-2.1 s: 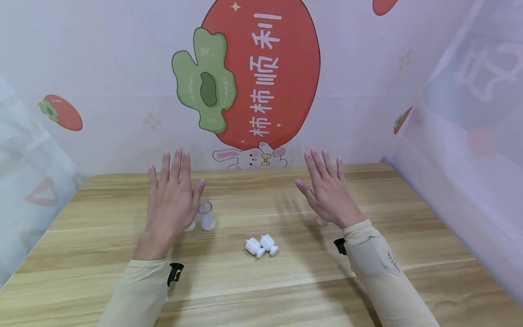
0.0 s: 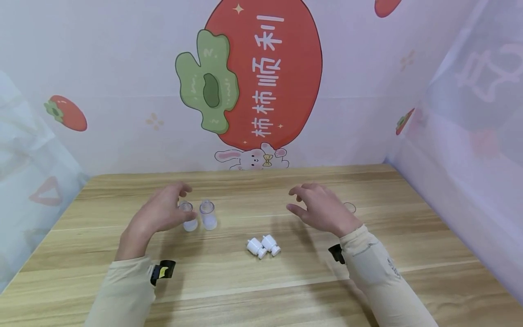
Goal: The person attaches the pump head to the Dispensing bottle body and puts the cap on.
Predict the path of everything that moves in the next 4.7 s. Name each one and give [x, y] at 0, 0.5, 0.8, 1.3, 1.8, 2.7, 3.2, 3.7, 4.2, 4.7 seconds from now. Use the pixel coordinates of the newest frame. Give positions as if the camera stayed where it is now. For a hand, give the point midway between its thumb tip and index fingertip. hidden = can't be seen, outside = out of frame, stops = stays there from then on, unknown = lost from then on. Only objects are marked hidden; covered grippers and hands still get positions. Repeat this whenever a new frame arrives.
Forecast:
clear dispensing bottle body: [189, 216] [189, 216] [188, 216] [187, 215] [183, 205] [182, 182] [197, 182] [218, 190] [230, 195] [239, 202]
white pump head: [270, 244] [270, 244] [270, 244] [270, 244] [270, 244] [270, 245] [271, 244] [274, 238] [278, 229] [281, 222]
left hand: [190, 204] [188, 216] [187, 219] [186, 217] [180, 203] [184, 183] [199, 182] [219, 189] [232, 195] [241, 204]
right hand: [286, 203] [282, 208] [278, 213] [276, 216] [272, 222] [266, 244] [267, 245] [270, 243] [272, 232] [275, 226]

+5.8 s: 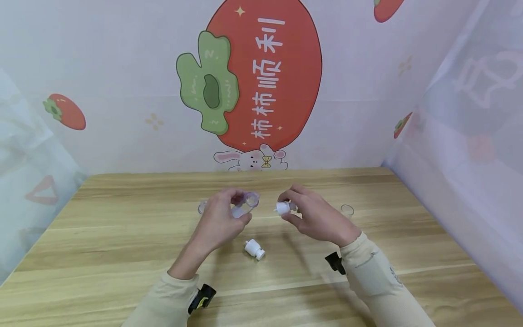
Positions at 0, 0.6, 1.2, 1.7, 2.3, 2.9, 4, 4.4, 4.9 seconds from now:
clear dispensing bottle body: [244, 205] [248, 209] [250, 212] [252, 213] [253, 214] [253, 215] [254, 216] [253, 218] [252, 220]
white pump head: [285, 208] [285, 201] [284, 198] [284, 196] [280, 199] [276, 204] [274, 206] [273, 209] [273, 212]
left hand: [246, 207] [247, 211] [248, 214] [250, 216] [251, 216] [253, 218] [254, 220] stops
right hand: [278, 213] [278, 207] [277, 204] [277, 202] [274, 206] [270, 209] [267, 212] [266, 213] [264, 218]

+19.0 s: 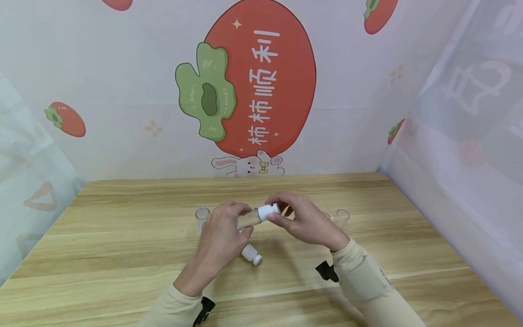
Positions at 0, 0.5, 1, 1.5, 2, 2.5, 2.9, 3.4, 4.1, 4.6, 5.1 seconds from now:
transparent plastic cap: [326, 216] [326, 216] [326, 216] [326, 216] [326, 216] [326, 216] [326, 216] [326, 216] [320, 221] [314, 215] [306, 206]
right hand: [263, 215] [269, 212] [285, 203] [299, 205] [309, 208] [311, 215] [312, 219] [312, 222] [314, 225] [310, 215] [306, 206]

